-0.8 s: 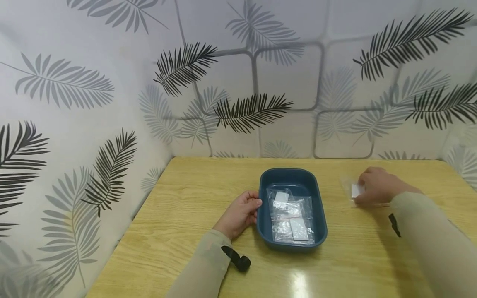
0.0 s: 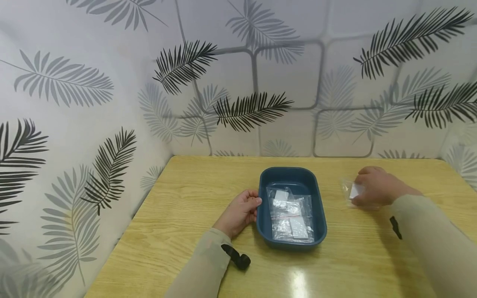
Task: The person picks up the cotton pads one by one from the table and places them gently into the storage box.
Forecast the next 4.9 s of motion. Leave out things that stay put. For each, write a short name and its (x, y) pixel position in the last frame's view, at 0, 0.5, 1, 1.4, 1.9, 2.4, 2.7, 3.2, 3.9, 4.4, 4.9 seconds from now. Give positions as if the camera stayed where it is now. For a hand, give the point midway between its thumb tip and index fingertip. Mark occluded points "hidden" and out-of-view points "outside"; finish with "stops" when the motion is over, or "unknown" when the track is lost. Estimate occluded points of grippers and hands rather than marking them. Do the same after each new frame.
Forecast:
cotton pad in clear zip bag: (354, 192) (346, 184) (327, 182) (308, 188) (293, 199) (285, 207) (286, 214) stops
right hand: (345, 191) (337, 183) (320, 181) (302, 187) (287, 196) (279, 196) (283, 194) (299, 188) (320, 176) (356, 178) (370, 183)

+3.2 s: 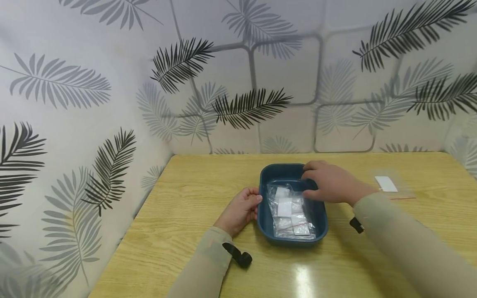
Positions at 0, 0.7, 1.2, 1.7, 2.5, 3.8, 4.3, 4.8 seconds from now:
cotton pad in clear zip bag: (388, 185) (388, 185) (388, 185) (381, 181) (385, 186) (377, 189) (318, 180) (302, 189)
right hand: (299, 184) (320, 172) (358, 173) (371, 178) (373, 186) (362, 189) (311, 181) (295, 184)

